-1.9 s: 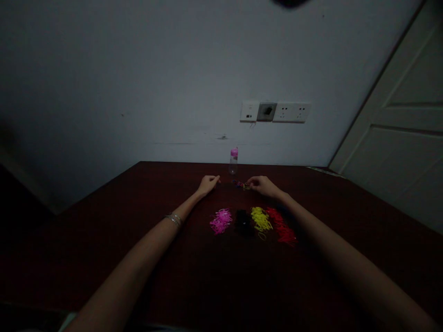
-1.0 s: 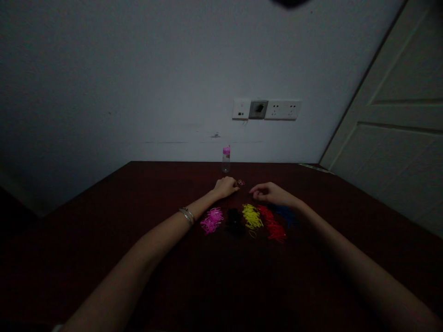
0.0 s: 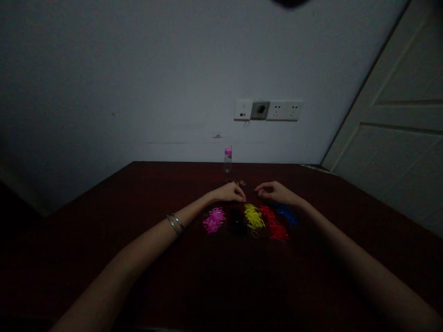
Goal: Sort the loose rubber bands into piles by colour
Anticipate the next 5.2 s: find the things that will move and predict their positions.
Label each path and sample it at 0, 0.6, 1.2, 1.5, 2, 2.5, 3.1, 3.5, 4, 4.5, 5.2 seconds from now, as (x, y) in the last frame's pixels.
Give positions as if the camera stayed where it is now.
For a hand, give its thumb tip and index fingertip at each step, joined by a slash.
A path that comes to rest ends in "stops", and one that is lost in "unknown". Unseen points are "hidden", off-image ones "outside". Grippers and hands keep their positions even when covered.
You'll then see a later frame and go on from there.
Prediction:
yellow rubber band: hidden (237, 184) (238, 184) (244, 194) hidden hidden hidden hidden hidden hidden hidden
red rubber band: hidden hidden hidden hidden hidden hidden hidden hidden (244, 185) (246, 189) (260, 187)
left hand: (243, 201)/(246, 202) (220, 181)/(220, 184) (220, 181)/(220, 185) (220, 180)/(220, 184) (220, 182)/(221, 183) (239, 189)/(236, 187) (235, 186)/(234, 188) (237, 187)/(235, 187) (241, 187)/(241, 187) (245, 189)/(246, 190) (238, 189)/(238, 190)
right hand: (260, 195)/(254, 193) (239, 187)/(242, 187) (242, 185)/(242, 186) (250, 194)/(248, 196) (261, 197)/(257, 198) (272, 193)/(270, 193) (272, 194)/(269, 194) (272, 194)/(269, 195) (257, 190)/(255, 189) (251, 191)/(248, 190) (264, 187)/(263, 189)

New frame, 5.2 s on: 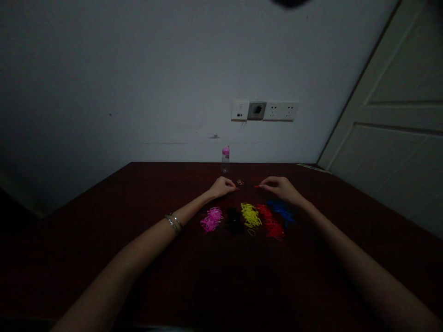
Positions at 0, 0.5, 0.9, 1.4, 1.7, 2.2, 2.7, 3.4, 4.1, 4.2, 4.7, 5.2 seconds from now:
red rubber band: (257, 186) (263, 204) hidden hidden hidden hidden hidden hidden hidden hidden hidden hidden
pink rubber band: (238, 189) (223, 194) (204, 210) stops
left hand: (236, 189)/(236, 190) (218, 193)/(220, 194) (201, 208)/(204, 209) (205, 182)/(206, 185) (206, 174)/(208, 179) (206, 175)/(208, 181) stops
right hand: (261, 186)/(260, 188) (267, 203)/(265, 204) (265, 197)/(264, 198) (268, 192)/(266, 193) (268, 192)/(266, 193) (261, 199)/(258, 202) (260, 202)/(257, 208) (260, 208)/(257, 204) (262, 204)/(260, 207) (261, 204)/(260, 206) (262, 192)/(261, 195) (257, 197)/(254, 194)

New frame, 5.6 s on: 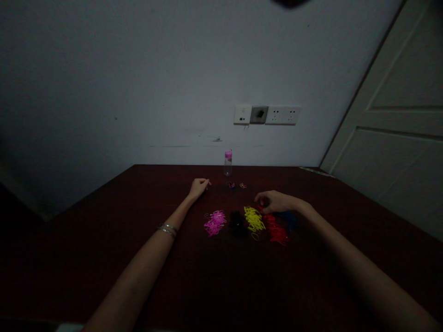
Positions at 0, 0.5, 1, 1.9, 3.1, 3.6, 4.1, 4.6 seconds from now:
red rubber band: hidden hidden hidden hidden (231, 188) (260, 205) hidden hidden
pink rubber band: hidden hidden (242, 185) (243, 186) (233, 186) (247, 181) (247, 181) (220, 205)
left hand: (209, 180)/(211, 185) (209, 180)/(211, 186) (209, 179)/(211, 185) (209, 180)/(211, 186) (232, 189)/(231, 192) (257, 206)/(258, 207) (244, 190)/(244, 192) (211, 169)/(212, 176)
right hand: (264, 212)/(255, 203) (261, 202)/(257, 197) (249, 188)/(244, 184) (250, 183)/(244, 177) (237, 185)/(231, 175) (250, 179)/(246, 170) (250, 181)/(245, 171) (225, 204)/(213, 198)

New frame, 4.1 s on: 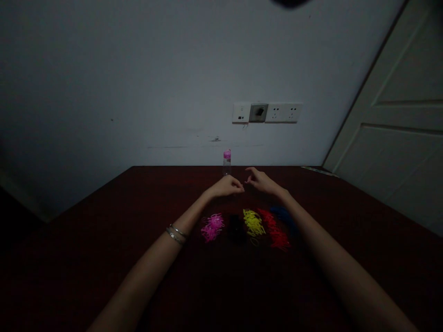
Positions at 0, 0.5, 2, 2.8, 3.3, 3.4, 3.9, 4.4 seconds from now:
pink rubber band: (246, 182) (219, 208) hidden hidden hidden hidden hidden hidden
blue rubber band: hidden hidden (231, 188) (277, 204) hidden hidden hidden hidden
left hand: (244, 192)/(244, 193) (209, 170)/(211, 177) (229, 189)/(229, 189) (277, 204)/(276, 203) (233, 182)/(233, 187) (223, 179)/(224, 185) (217, 178)/(219, 183) (218, 178)/(220, 183)
right hand: (250, 182)/(244, 171) (224, 206)/(212, 200) (283, 183)/(281, 182) (282, 184)/(279, 183) (277, 186)/(274, 185) (272, 186)/(269, 185) (243, 190)/(244, 188) (241, 187)/(241, 189)

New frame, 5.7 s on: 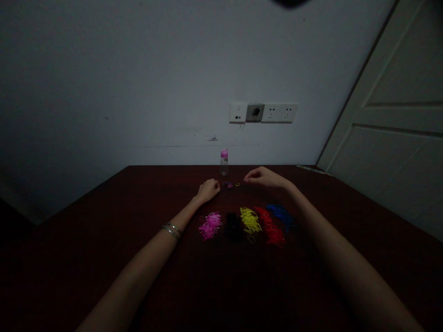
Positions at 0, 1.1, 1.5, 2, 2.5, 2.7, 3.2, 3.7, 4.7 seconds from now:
red rubber band: (244, 182) (247, 183) (257, 206) hidden hidden hidden hidden hidden hidden
left hand: (218, 189)/(219, 189) (242, 186)/(244, 187) (254, 208)/(257, 205) (260, 221)/(262, 221) (264, 215)/(263, 216) (264, 213)/(264, 215) (258, 220)/(255, 215) (252, 217)/(251, 215) (253, 217)/(251, 213)
right hand: (246, 181)/(245, 184) (252, 181)/(250, 183) (255, 183)/(251, 185) (255, 184)/(251, 184) (255, 184)/(251, 185) (255, 183)/(251, 184) (256, 184)/(251, 184) (257, 184)/(252, 184) (261, 219)/(253, 204)

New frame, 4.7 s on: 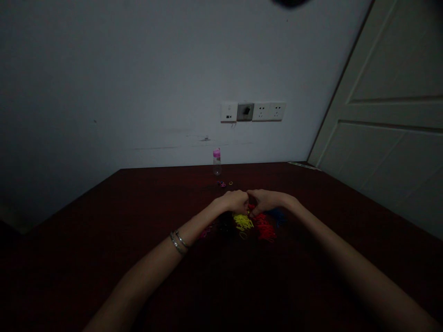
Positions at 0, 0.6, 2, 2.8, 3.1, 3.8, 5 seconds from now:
left hand: (246, 214)/(244, 211) (245, 212)/(245, 210) (224, 190)/(222, 194) (222, 189)/(221, 193) (215, 181)/(216, 183) (222, 185)/(221, 186) (219, 183)/(219, 184)
right hand: (254, 216)/(245, 202) (255, 214)/(246, 202) (264, 202)/(256, 193) (265, 204)/(261, 205) (264, 192)/(262, 194) (269, 189)/(266, 189) (269, 189)/(266, 189)

